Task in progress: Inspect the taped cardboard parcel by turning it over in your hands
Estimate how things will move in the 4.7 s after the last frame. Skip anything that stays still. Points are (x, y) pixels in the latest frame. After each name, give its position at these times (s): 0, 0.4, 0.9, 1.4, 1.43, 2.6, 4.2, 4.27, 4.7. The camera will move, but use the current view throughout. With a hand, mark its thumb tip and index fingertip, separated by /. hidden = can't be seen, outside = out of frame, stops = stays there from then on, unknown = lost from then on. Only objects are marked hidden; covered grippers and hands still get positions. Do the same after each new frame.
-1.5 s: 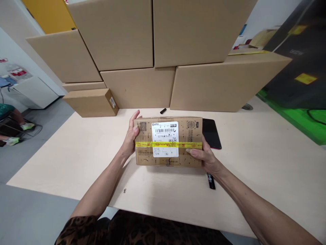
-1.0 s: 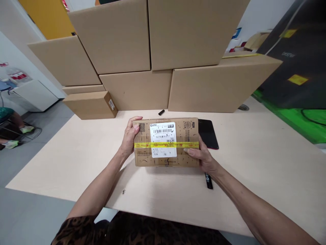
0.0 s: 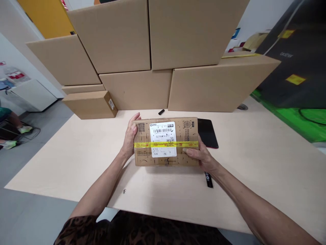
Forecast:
cardboard parcel with yellow tape: (166, 142) (168, 140) (165, 137) (171, 132) (171, 131) (167, 138) (176, 126) (174, 126) (170, 130)
left hand: (136, 124)/(138, 115) (144, 136)/(145, 122) (142, 133)/(143, 119) (151, 142)/(150, 123) (151, 142)/(149, 123) (136, 135)/(134, 114) unknown
right hand: (184, 150)/(182, 130) (187, 147)/(188, 126) (185, 149)/(186, 126) (188, 145)/(190, 122) (187, 146)/(189, 122) (187, 154)/(183, 130) (199, 130)/(188, 126) (200, 129)/(187, 127) (208, 133)/(186, 125)

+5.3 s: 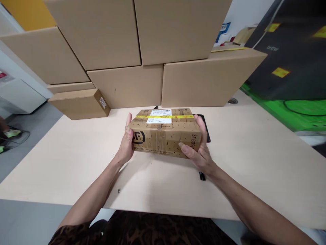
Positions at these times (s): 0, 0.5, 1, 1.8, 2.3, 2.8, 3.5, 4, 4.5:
cardboard parcel with yellow tape: (165, 132) (165, 134) (169, 139) (166, 121) (173, 154) (197, 126) (173, 124) (175, 126) (166, 111)
left hand: (129, 128)/(133, 115) (143, 132)/(137, 120) (128, 129)/(139, 116) (150, 151)/(129, 115) (156, 173)/(150, 135) (154, 164)/(145, 121) (139, 139)/(148, 123) (155, 159)/(146, 124) (147, 147)/(136, 119)
right hand: (181, 143)/(191, 116) (176, 149)/(194, 121) (178, 160)/(207, 117) (186, 138)/(200, 110) (188, 166)/(196, 127) (194, 151)/(193, 126) (190, 131)/(186, 123) (194, 127)/(185, 129) (190, 136)/(182, 138)

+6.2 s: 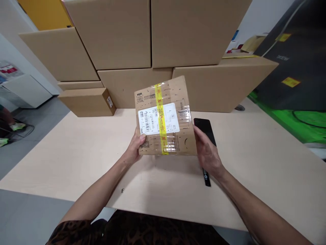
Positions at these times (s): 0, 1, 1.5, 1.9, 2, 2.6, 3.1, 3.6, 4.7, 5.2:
cardboard parcel with yellow tape: (164, 118) (172, 127) (166, 119) (173, 126) (183, 122) (163, 124) (162, 121) (173, 128) (181, 140) (173, 137)
left hand: (145, 134)/(149, 120) (128, 139)/(146, 121) (125, 132)/(153, 124) (142, 143)/(152, 132) (155, 153)/(155, 135) (146, 135)/(145, 128) (144, 130)/(144, 129) (138, 130)/(149, 121) (164, 183)/(165, 146) (155, 162)/(145, 126)

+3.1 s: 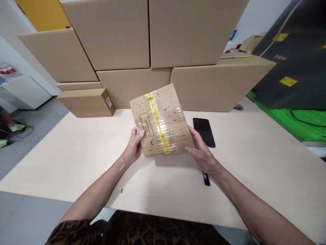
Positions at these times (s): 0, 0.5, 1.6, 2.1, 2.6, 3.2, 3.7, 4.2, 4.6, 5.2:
cardboard parcel with yellow tape: (161, 121) (172, 128) (180, 140) (172, 137) (175, 138) (176, 135) (181, 136) (182, 127) (171, 129) (170, 128)
left hand: (144, 131)/(143, 129) (137, 130)/(148, 121) (164, 182)/(164, 146) (155, 162)/(144, 127) (152, 150)/(134, 118) (157, 143)/(146, 128) (156, 144)/(150, 126) unknown
right hand: (187, 147)/(184, 126) (188, 145)/(181, 136) (186, 138)/(176, 142) (192, 135)/(177, 139) (199, 144)/(184, 128) (186, 164)/(204, 128) (195, 142)/(197, 128) (196, 135)/(194, 129) (204, 129)/(199, 124) (204, 128)/(194, 129)

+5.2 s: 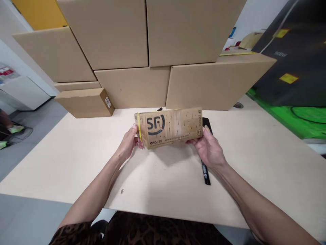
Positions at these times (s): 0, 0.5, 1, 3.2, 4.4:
cardboard parcel with yellow tape: (169, 127) (168, 119) (174, 120) (162, 124) (164, 123)
black marker pen: (206, 171) (206, 171) (206, 171) (206, 171) (248, 161)
left hand: (137, 123)/(145, 129) (138, 123)/(143, 128) (142, 129)/(144, 120) unknown
right hand: (204, 127)/(194, 128) (199, 133)/(193, 124) (213, 127)/(200, 127) (194, 131)/(186, 126) (204, 148)/(212, 151)

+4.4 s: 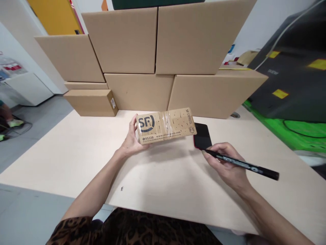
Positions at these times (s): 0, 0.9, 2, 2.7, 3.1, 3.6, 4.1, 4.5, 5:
black marker pen: (241, 164) (199, 146) (190, 168) (193, 183) (193, 183) (193, 183) (193, 183) (193, 183) hidden
black smartphone with red edge: (202, 136) (202, 136) (202, 136) (200, 133) (209, 129) (194, 146) (177, 144) (164, 142) (167, 142)
right hand: (202, 151)/(210, 154) (176, 131)/(180, 136) (193, 156)/(182, 155) (191, 137)/(204, 128) (211, 128)/(216, 134) (197, 148)/(205, 134) (185, 145)/(191, 136) (175, 139)/(179, 132) (175, 138)/(179, 130)

